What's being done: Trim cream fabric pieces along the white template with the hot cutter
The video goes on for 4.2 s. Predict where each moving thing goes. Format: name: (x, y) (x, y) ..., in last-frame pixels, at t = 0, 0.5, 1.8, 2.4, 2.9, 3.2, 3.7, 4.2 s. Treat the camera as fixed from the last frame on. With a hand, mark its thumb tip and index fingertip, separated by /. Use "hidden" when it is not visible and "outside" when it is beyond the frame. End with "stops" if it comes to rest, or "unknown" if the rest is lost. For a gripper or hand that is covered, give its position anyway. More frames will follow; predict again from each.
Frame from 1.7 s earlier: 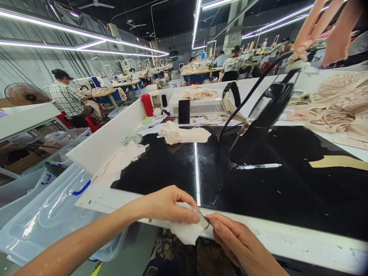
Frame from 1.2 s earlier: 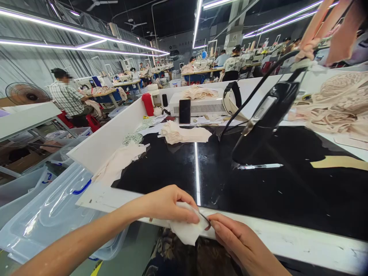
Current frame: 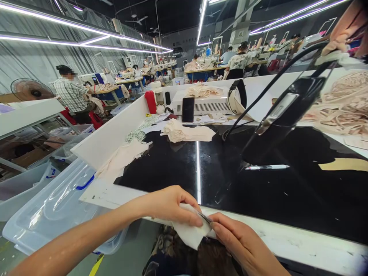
cream fabric piece: (191, 230) (192, 231) (193, 235) (195, 233) (195, 235) stops
left hand: (203, 230)/(201, 225) (205, 231)/(200, 226) (206, 234)/(202, 229) (203, 228)/(196, 222) (203, 232)/(194, 224) (202, 231)/(193, 224) (205, 232)/(195, 224) (204, 233)/(195, 226)

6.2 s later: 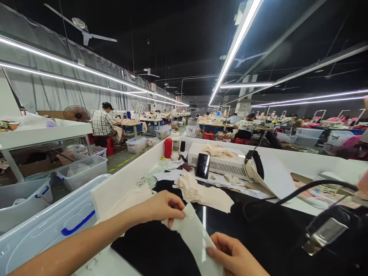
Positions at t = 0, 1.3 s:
cream fabric piece: (197, 238) (202, 196)
left hand: (186, 220)/(185, 220) (197, 182)/(201, 179)
right hand: (201, 244)/(210, 255) (215, 200)/(207, 194)

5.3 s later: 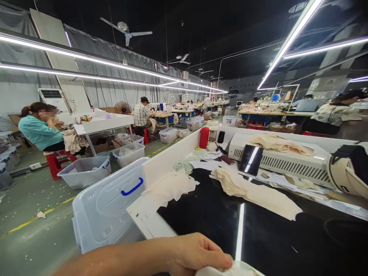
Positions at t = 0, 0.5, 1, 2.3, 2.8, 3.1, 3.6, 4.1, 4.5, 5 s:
cream fabric piece: (227, 271) outside (239, 260) hidden outside outside outside outside stops
left hand: (236, 261)/(218, 265) outside (236, 255)/(224, 250) unknown

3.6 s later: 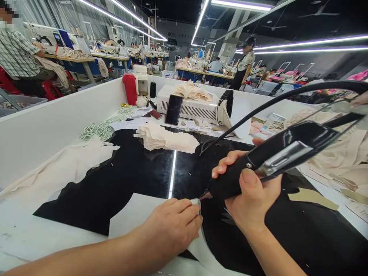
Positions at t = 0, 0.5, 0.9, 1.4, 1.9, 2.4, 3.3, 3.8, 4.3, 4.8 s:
black hot cutter: (270, 159) (275, 159) (275, 159) (277, 158) (270, 159) (268, 158) (263, 161) (310, 172) (318, 195) (314, 193)
cream fabric piece: (152, 217) (151, 217) (150, 217) (151, 216) (150, 216) (150, 216) (151, 216) (150, 204) (149, 198) (149, 200)
left hand: (202, 226)/(199, 220) (201, 226)/(200, 219) (201, 226)/(199, 218) (200, 227)/(200, 217) (199, 225)/(200, 216) (197, 224)/(199, 216) (196, 226)/(198, 215) (183, 200)/(185, 193) (198, 239)/(197, 225) (202, 241)/(198, 228)
right hand: (238, 162)/(254, 142) (237, 164)/(252, 142) (238, 166)/(252, 141) (241, 165)/(256, 141) (233, 163)/(252, 142) (232, 162)/(250, 142) (225, 164)/(246, 143) (255, 178)/(267, 155) (265, 200)/(272, 171) (263, 203)/(270, 174)

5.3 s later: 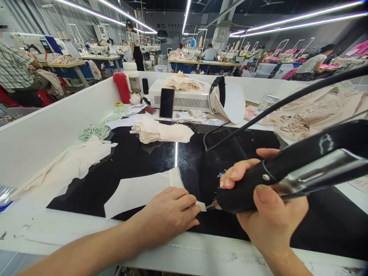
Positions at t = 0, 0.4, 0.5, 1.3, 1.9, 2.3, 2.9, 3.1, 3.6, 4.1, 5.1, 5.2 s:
black hot cutter: (296, 167) (297, 167) (300, 168) (283, 162) (287, 164) (283, 167) (288, 173) (288, 171) (281, 150) (252, 138) (217, 146) (217, 147)
cream fabric piece: (152, 190) (153, 190) (155, 190) (160, 194) (158, 192) (156, 192) (156, 191) (157, 191) (174, 194) (166, 212) (159, 209) (159, 210)
left hand: (203, 220)/(201, 209) (200, 217)/(198, 209) (198, 215)/(195, 209) (209, 222)/(202, 216) (203, 217)/(197, 215) (202, 215)/(195, 214) (202, 215)/(195, 214) (201, 214)/(195, 214) (178, 186)/(178, 191) (170, 189)/(170, 191) (173, 200)/(180, 187) (173, 200)/(180, 188)
right hand: (251, 179)/(258, 155) (249, 176)/(258, 155) (256, 177)/(264, 155) (242, 164)/(257, 147) (247, 162)/(264, 148) (250, 171)/(261, 152) (254, 174)/(265, 154) (249, 172)/(261, 155) (243, 151)/(255, 141) (215, 146)/(223, 145) (192, 150)/(203, 148) (193, 149)/(204, 146)

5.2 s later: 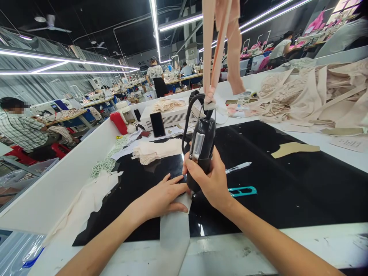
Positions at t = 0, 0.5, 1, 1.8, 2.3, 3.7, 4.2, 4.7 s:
black hot cutter: (201, 152) (202, 156) (202, 158) (211, 156) (225, 160) (203, 141) (207, 141) (207, 144)
cream fabric piece: (175, 228) (176, 230) (177, 232) (180, 217) (183, 217) (189, 225) stops
left hand: (187, 213)/(190, 200) (186, 214)/(196, 194) (188, 214)/(194, 195) (172, 209)/(184, 210) (181, 196)/(187, 198) (186, 202)/(193, 201) stops
right hand: (183, 159)/(191, 154) (182, 165)/(190, 162) (181, 167)/(189, 162) (187, 166)/(196, 161) (200, 175)/(206, 157) (182, 150)/(194, 142) (185, 149)/(197, 140) (185, 152)/(198, 142)

